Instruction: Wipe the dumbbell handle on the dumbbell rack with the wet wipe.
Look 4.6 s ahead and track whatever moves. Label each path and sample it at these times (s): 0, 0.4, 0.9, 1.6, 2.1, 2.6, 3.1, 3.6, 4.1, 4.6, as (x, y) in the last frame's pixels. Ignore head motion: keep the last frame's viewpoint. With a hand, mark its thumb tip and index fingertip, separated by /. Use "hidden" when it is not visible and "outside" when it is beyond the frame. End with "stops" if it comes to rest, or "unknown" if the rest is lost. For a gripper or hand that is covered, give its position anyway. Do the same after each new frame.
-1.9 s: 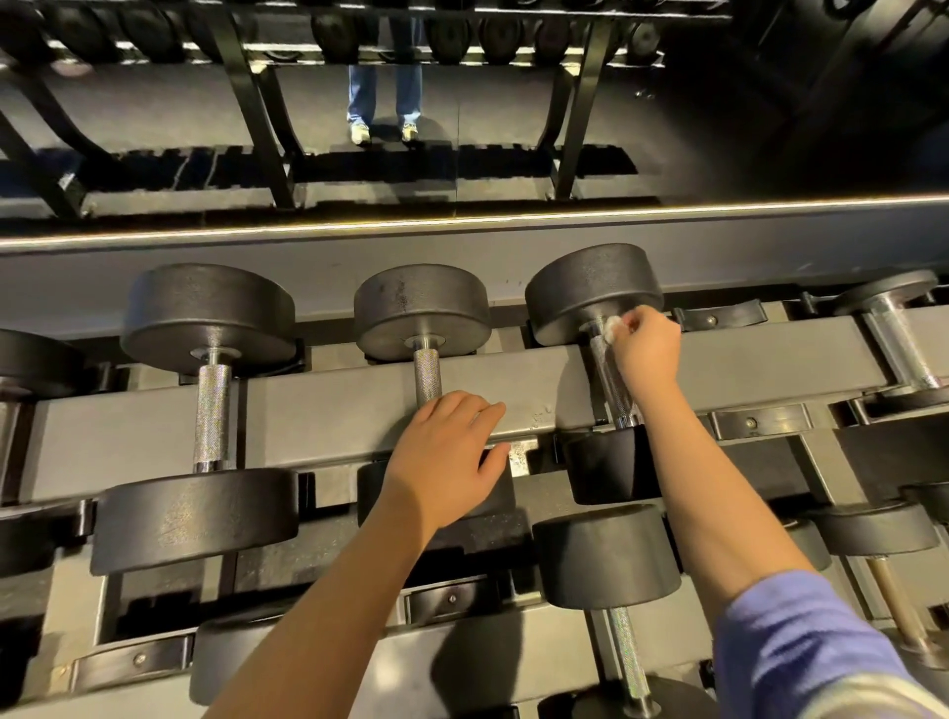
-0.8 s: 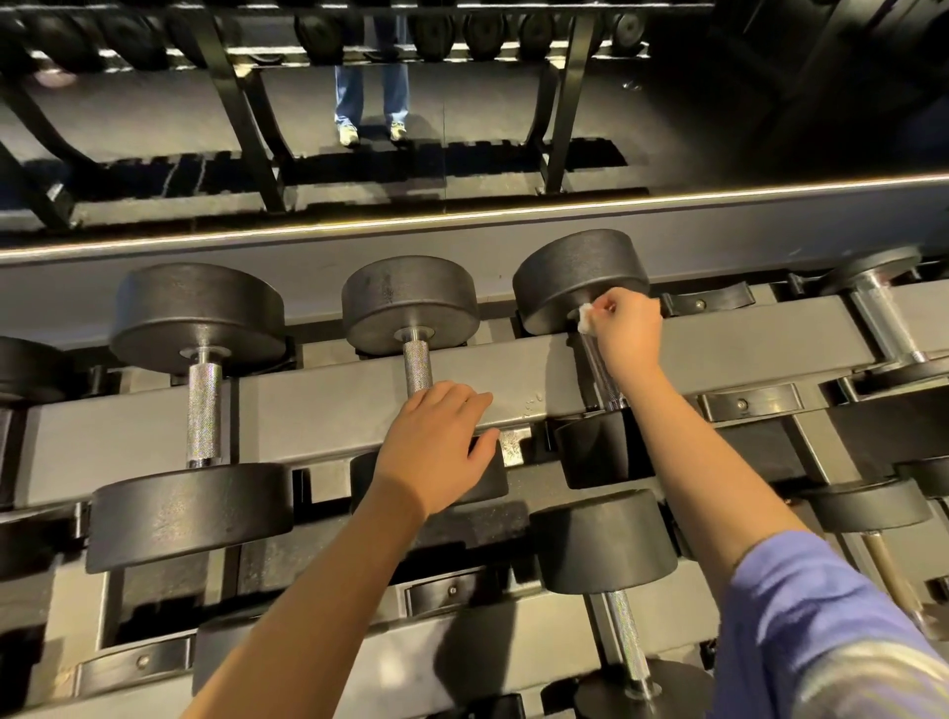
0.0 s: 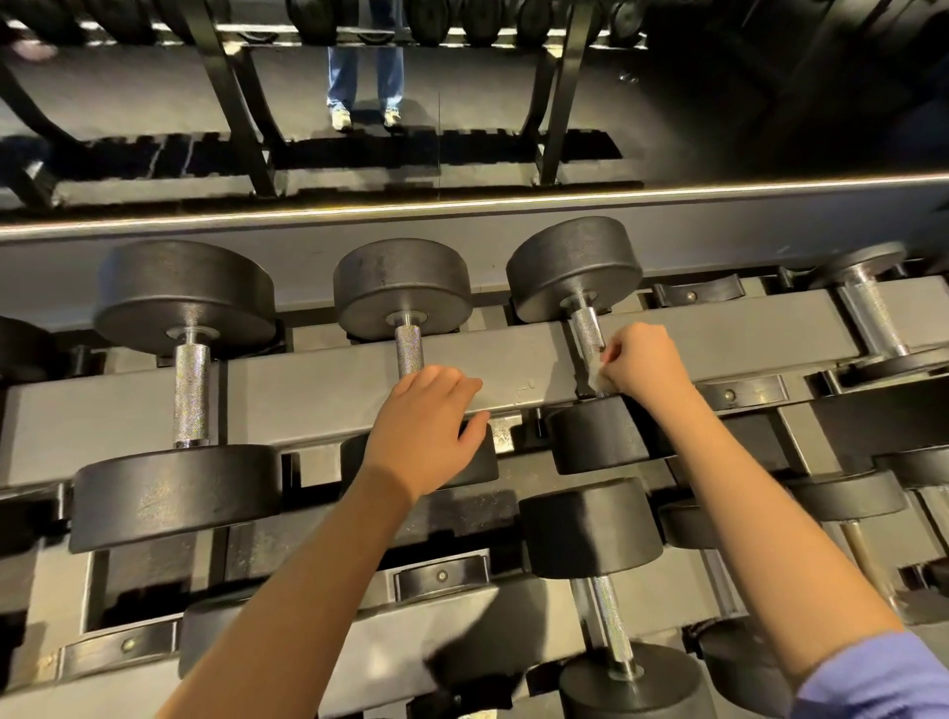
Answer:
crumpled white wet wipe: (599, 374) (589, 335) (610, 350) (641, 627) (607, 595) (617, 625) hidden hidden hidden (600, 574)
left hand: (484, 408)/(480, 376) (480, 410)/(474, 381) (489, 418)/(473, 402) (573, 579)/(590, 540) (574, 577)/(595, 540) (581, 578)/(597, 538) stops
right hand: (610, 364)/(609, 364) (616, 327)/(611, 335) (638, 349)/(629, 356) (651, 627)/(647, 631) (623, 596)/(618, 595) (633, 627)/(626, 623) (628, 644)/(623, 635) (607, 593)/(608, 596) (615, 628)/(621, 612) (609, 572)/(609, 576)

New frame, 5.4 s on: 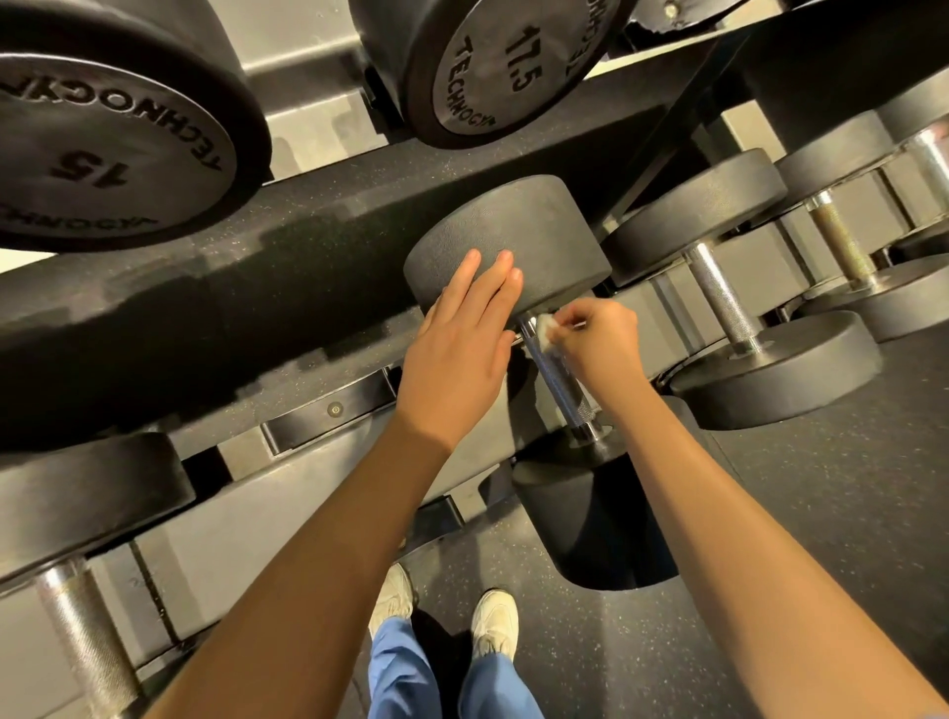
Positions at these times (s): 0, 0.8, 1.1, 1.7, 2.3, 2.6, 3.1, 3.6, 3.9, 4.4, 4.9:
crumpled white wet wipe: (544, 331) (622, 367) (674, 352) (712, 266) (708, 258) (710, 260) (741, 331) (726, 300) (717, 282) (702, 251) (739, 318)
left hand: (503, 331)/(509, 270) (597, 292)/(593, 250) (631, 275)/(598, 251) (613, 277)/(602, 242) (680, 247)/(689, 205) (679, 241)/(693, 203) (691, 242)/(697, 203) (691, 243)/(699, 203) (687, 249)/(697, 205) stops
right hand: (558, 329)/(551, 329) (639, 364)/(633, 368) (687, 348)/(680, 347) (736, 262)/(727, 267) (728, 254)/(721, 258) (722, 253)/(714, 251) (758, 322)/(753, 315) (729, 293)/(726, 293) (707, 266)/(705, 263) (723, 244)/(709, 246) (753, 320)/(743, 310)

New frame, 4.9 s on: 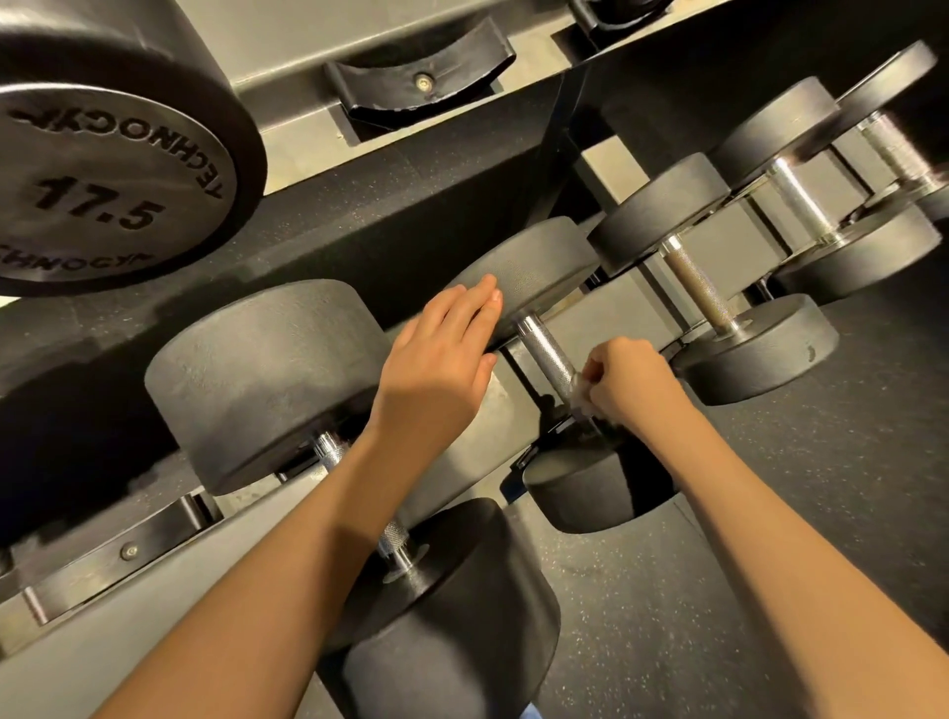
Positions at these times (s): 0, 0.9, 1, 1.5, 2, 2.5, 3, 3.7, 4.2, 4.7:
crumpled white wet wipe: (580, 394) (530, 332) (530, 346) (569, 372) (551, 353) (561, 365) (573, 406) (573, 399) (560, 355) (601, 395)
left hand: (485, 342)/(488, 290) (486, 336)/(487, 291) (490, 344)/(500, 318) (559, 368)/(556, 342) (562, 368)/(552, 345) (551, 370)/(559, 363) (569, 398)/(565, 411) (571, 394)/(571, 414) (533, 372)/(554, 362) (569, 397)/(586, 404)
right hand: (594, 396)/(583, 385) (538, 316)/(539, 324) (550, 333)/(551, 340) (579, 355)/(578, 361) (644, 355)/(652, 391) (638, 377)/(627, 355) (641, 378)/(625, 362) (639, 381)/(623, 377) stops

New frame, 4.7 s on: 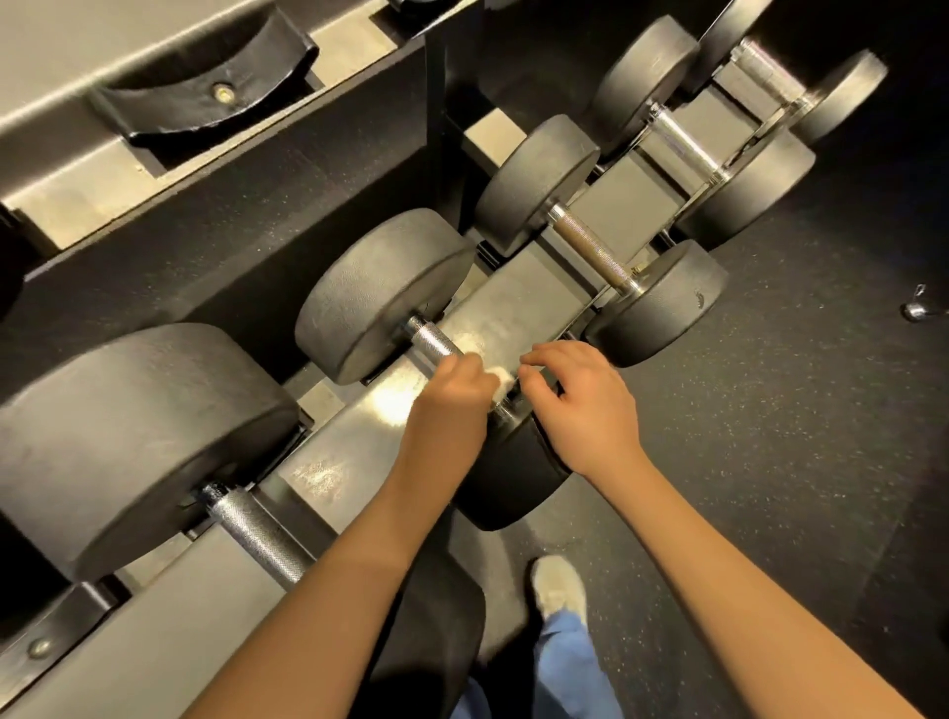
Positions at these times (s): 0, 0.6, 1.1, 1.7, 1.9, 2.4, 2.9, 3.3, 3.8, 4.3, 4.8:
crumpled white wet wipe: (500, 384) (533, 319) (567, 234) (575, 227) (575, 224) (570, 230) (589, 242) (594, 261) (605, 279) (603, 277) (582, 228)
left hand: (468, 392)/(487, 396) (520, 316)/(524, 319) (556, 243)/(555, 239) (570, 234)/(565, 224) (572, 224)/(572, 225) (566, 236)/(563, 229) (581, 240)/(587, 250) (590, 257)/(602, 262) (595, 280)/(609, 287) (595, 279)/(600, 283) (583, 236)/(588, 241)
right hand: (523, 364)/(518, 362) (645, 291)/(652, 256) (642, 283)/(655, 240) (644, 280)/(654, 239) (644, 278)/(654, 245) (659, 286)/(640, 256) stops

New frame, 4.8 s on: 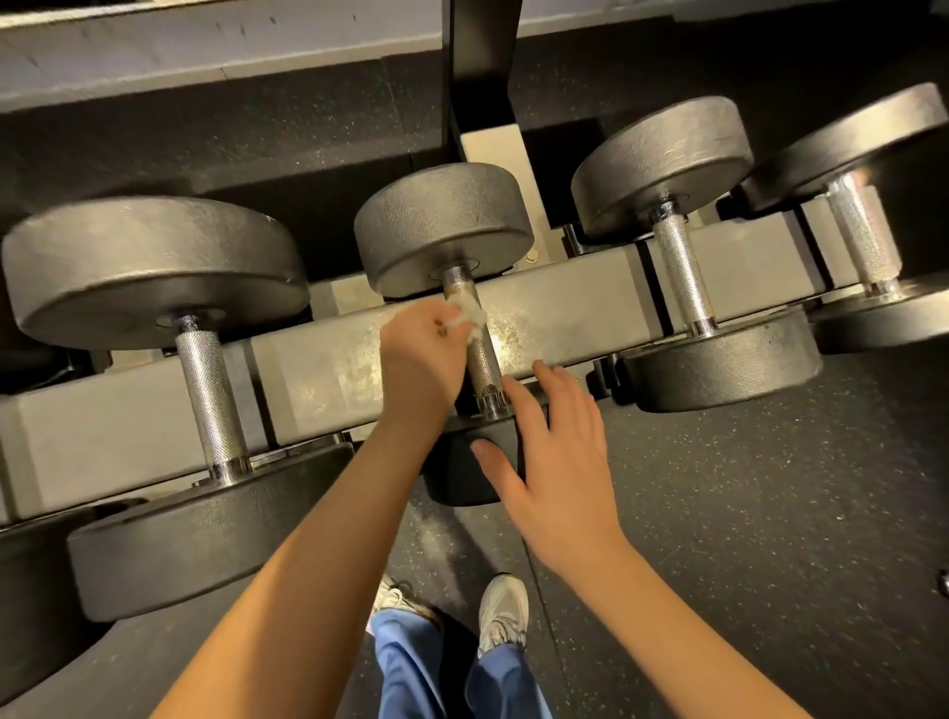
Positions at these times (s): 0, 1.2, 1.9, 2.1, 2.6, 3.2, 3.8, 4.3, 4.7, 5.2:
crumpled white wet wipe: (467, 310) (472, 302) (487, 356) (489, 364) (483, 352) (485, 376) outside outside outside outside
left hand: (465, 320)/(466, 329) (410, 272)/(414, 226) (407, 274)/(415, 226) (409, 273)/(414, 223) (411, 276)/(415, 221) (405, 279)/(417, 214) outside outside outside outside
right hand: (482, 434)/(500, 385) (479, 288)/(479, 290) (490, 355)/(490, 349) (489, 356)/(490, 348) (479, 340)/(483, 340) (491, 366)/(484, 360) outside outside outside outside

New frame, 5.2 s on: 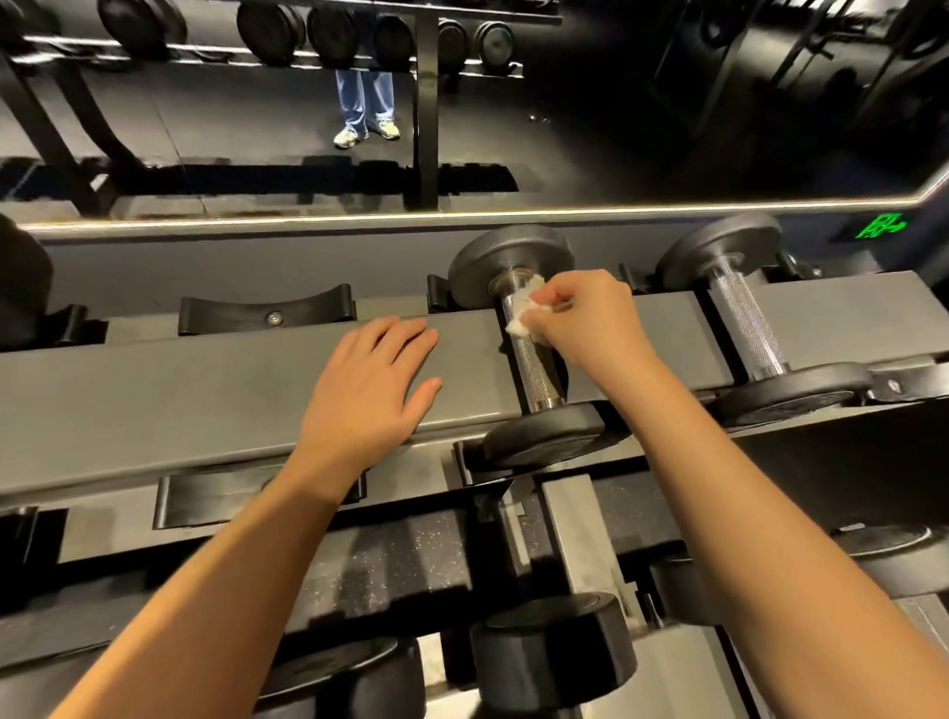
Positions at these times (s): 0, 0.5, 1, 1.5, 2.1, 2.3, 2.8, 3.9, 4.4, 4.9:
crumpled white wet wipe: (526, 311) (538, 352) (523, 355) (520, 368) (512, 342) (515, 353) (531, 354) (505, 337) (515, 310) (525, 314)
right hand: (527, 311)/(525, 300) (533, 347)/(544, 347) (530, 348)/(526, 330) (518, 343)/(529, 352) (510, 319)/(518, 320) (516, 331)/(528, 344) (542, 344)/(545, 351) (505, 308)/(520, 318) (518, 296)/(527, 305) (527, 306)/(530, 308)

